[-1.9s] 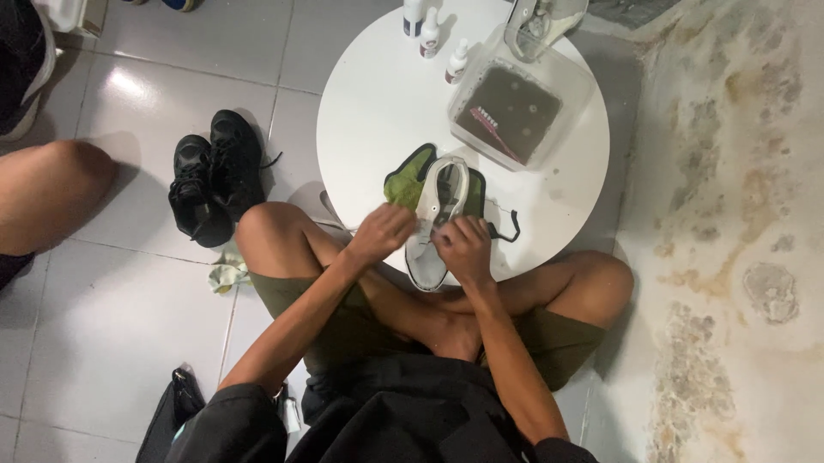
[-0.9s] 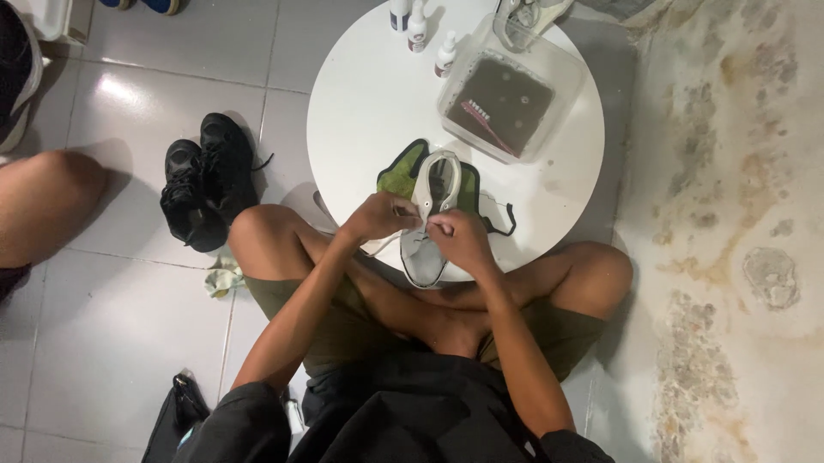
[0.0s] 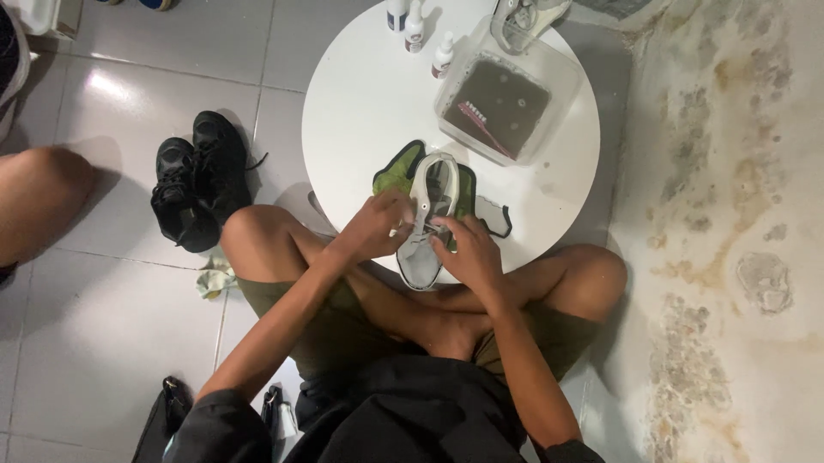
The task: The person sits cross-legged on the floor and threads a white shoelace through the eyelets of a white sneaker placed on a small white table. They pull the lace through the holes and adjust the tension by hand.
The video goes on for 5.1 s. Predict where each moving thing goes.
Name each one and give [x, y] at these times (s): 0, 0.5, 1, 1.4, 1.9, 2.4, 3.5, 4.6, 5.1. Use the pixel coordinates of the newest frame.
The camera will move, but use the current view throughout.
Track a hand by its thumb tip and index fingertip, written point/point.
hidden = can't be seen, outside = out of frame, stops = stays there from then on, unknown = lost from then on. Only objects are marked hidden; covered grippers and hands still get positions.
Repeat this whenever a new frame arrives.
white shoelace: [420, 234] [416, 233] [419, 228] [417, 230] [419, 233] [416, 234] [394, 214] [405, 225] [404, 227]
left hand: [415, 222]/[413, 216] [413, 218]/[408, 229] [416, 222]/[415, 215] [407, 223]/[402, 226] [407, 221]/[412, 219] [400, 221]/[405, 219] [337, 182]/[337, 192] [419, 238]/[408, 230] [379, 232]/[371, 227]
right hand: [430, 239]/[434, 222] [430, 226]/[428, 230] [424, 223]/[425, 221] [420, 229]/[424, 224] [445, 238]/[437, 216] [432, 239]/[436, 225] stops

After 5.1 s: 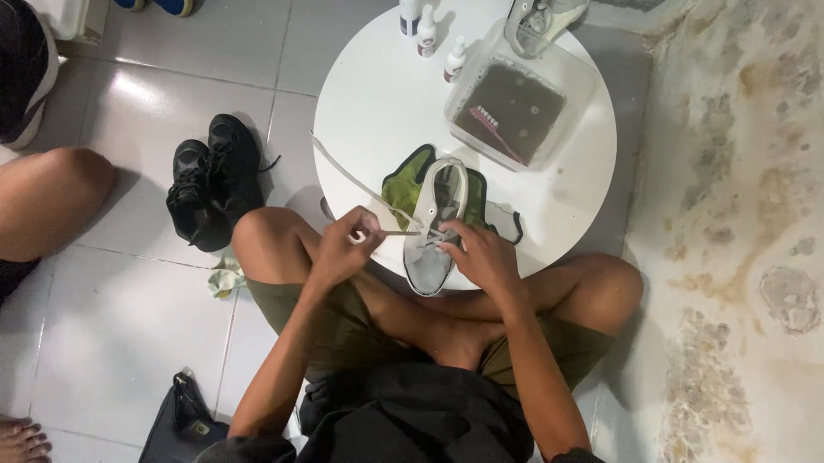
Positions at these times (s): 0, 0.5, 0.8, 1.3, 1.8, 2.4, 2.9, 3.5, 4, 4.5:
white shoelace: [412, 231] [399, 238] [395, 239] [349, 260] [397, 251] [401, 252] [405, 242] [442, 232] [448, 238] [449, 239]
left hand: [387, 236]/[378, 231] [290, 261]/[289, 253] [285, 281]/[296, 279] [264, 289]/[261, 303] [221, 339]/[252, 338] [201, 314]/[205, 319] [313, 252]/[319, 257] [442, 225]/[443, 222] [445, 238]/[443, 229] [442, 233]/[438, 234]
right hand: [445, 246]/[441, 226] [444, 251]/[440, 229] [430, 250]/[432, 220] [361, 259]/[345, 239] [280, 311]/[265, 294] [329, 305]/[319, 296] [347, 286]/[346, 278] [456, 233]/[459, 233] stops

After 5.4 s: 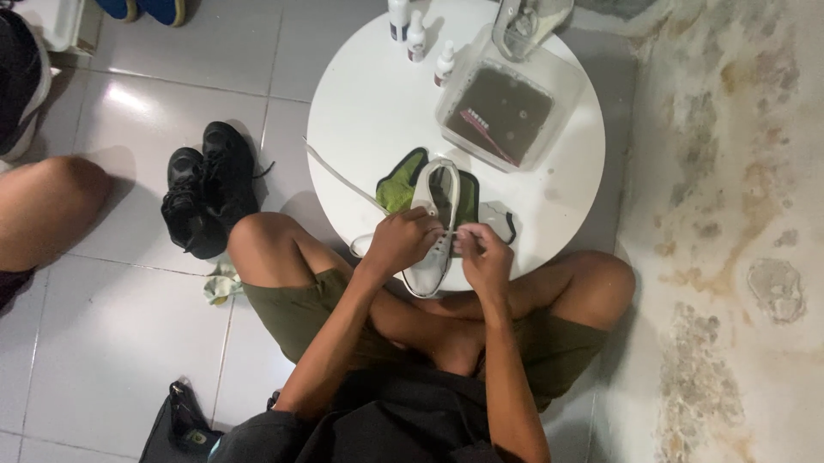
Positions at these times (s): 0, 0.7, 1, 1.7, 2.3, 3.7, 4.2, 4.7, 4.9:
white shoelace: [445, 237] [457, 231] [466, 232] [453, 234] [443, 235] [422, 229] [424, 227] [417, 215] [413, 213]
left hand: [439, 234]/[435, 231] [417, 237]/[416, 240] [421, 235]/[420, 242] [410, 230]/[433, 204] [408, 216]/[424, 208] [417, 220]/[417, 204] [401, 205]/[402, 200] [301, 165]/[302, 168] [277, 161]/[277, 164]
right hand: [465, 234]/[461, 230] [641, 209]/[633, 215] [799, 210]/[764, 216] unknown

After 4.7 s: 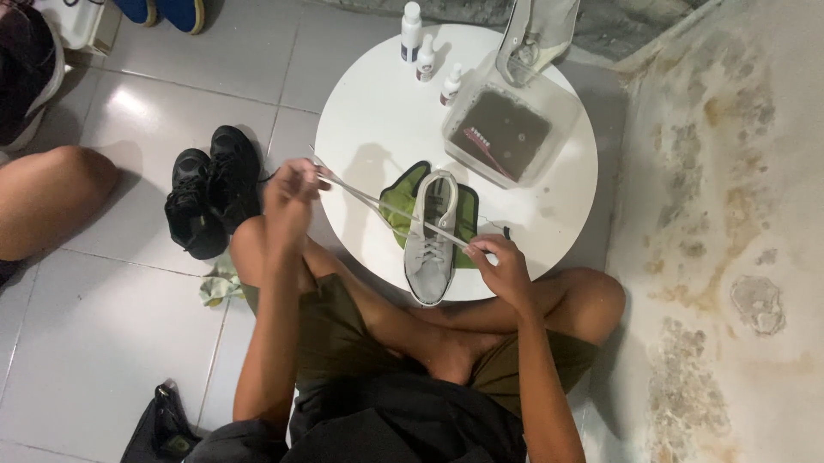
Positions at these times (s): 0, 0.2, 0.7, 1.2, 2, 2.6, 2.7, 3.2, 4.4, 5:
left hand: [316, 169]/[316, 171] [293, 163]/[293, 166] [277, 162]/[278, 165] [255, 155]/[256, 155] [189, 133]/[191, 132] [175, 113]/[173, 120] [173, 113]/[170, 121] [295, 168]/[292, 152] [383, 208]/[386, 205] [412, 251]/[412, 235]
right hand: [465, 249]/[466, 250] [462, 242]/[457, 239] [458, 244]/[453, 241] [458, 245]/[462, 213] [449, 239]/[446, 210] [451, 239]/[452, 227] [450, 238]/[451, 225] [441, 242]/[456, 227] [452, 235]/[453, 231] [457, 229]/[456, 226]

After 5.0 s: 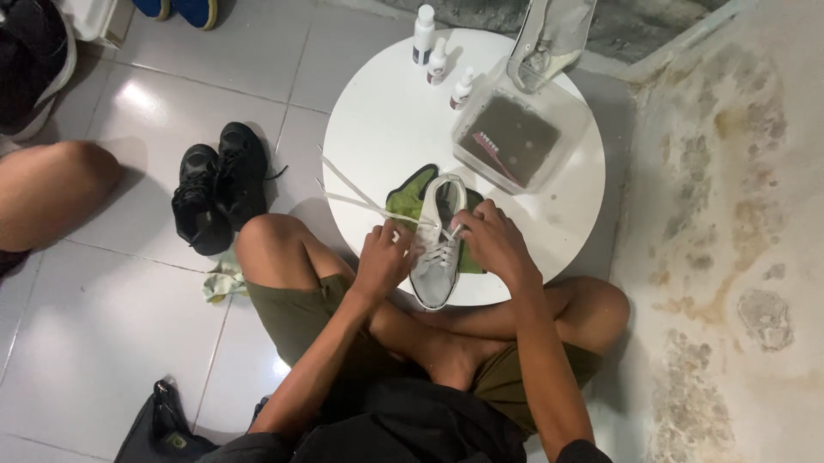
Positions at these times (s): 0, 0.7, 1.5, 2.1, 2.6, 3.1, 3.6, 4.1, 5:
white shoelace: [427, 231] [415, 231] [427, 232] [453, 245] [455, 242] [456, 243] [484, 231] [516, 249] [482, 265]
left hand: [416, 252]/[417, 237] [187, 253]/[203, 268] [399, 253]/[397, 248] [448, 227]/[450, 227] [448, 232]/[454, 233] [450, 230]/[457, 227] [449, 230]/[447, 224] [429, 228]/[441, 223] [429, 233]/[440, 232]
right hand: [462, 232]/[461, 229] [472, 233]/[463, 230] [467, 236]/[457, 227] [470, 230]/[464, 220] [468, 235]/[471, 223] [469, 233]/[469, 224] [571, 232]/[564, 228] [748, 255]/[735, 259] [625, 244]/[644, 220]

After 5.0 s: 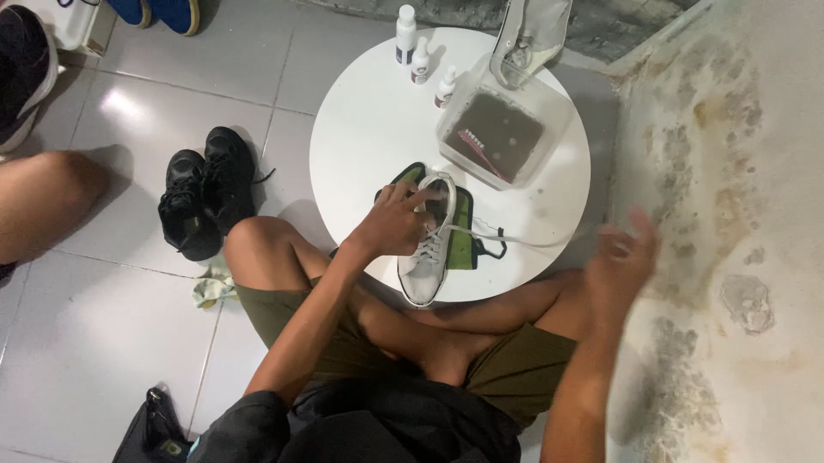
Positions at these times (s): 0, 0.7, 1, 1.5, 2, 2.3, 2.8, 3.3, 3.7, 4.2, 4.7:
white sneaker: [427, 238] [427, 242] [427, 242] [428, 247] [428, 244] [428, 243] [428, 242] [426, 240] [427, 236] [379, 182] [270, 140]
white shoelace: [474, 234] [474, 234] [474, 234] [474, 234] [449, 248] [470, 239] [439, 246] [439, 246] [439, 246] [354, 184] [261, 133]
left hand: [418, 231]/[429, 230] [403, 222]/[418, 212] [419, 239]/[427, 227] [434, 232]/[435, 228] [436, 245]/[438, 234] [442, 229]/[438, 224] [435, 221]/[439, 216] [427, 223]/[422, 221] [455, 250]/[436, 219] [356, 147]/[348, 174] [250, 150]/[254, 143]
right hand: [610, 234]/[627, 210] [456, 240]/[453, 225] [450, 243]/[450, 232] [444, 233]/[452, 235] [464, 222]/[453, 207] [474, 250]/[476, 237] [437, 278]/[455, 254] [434, 283]/[450, 257] [444, 278]/[456, 253] [477, 272]/[475, 257] [477, 270]/[471, 258]

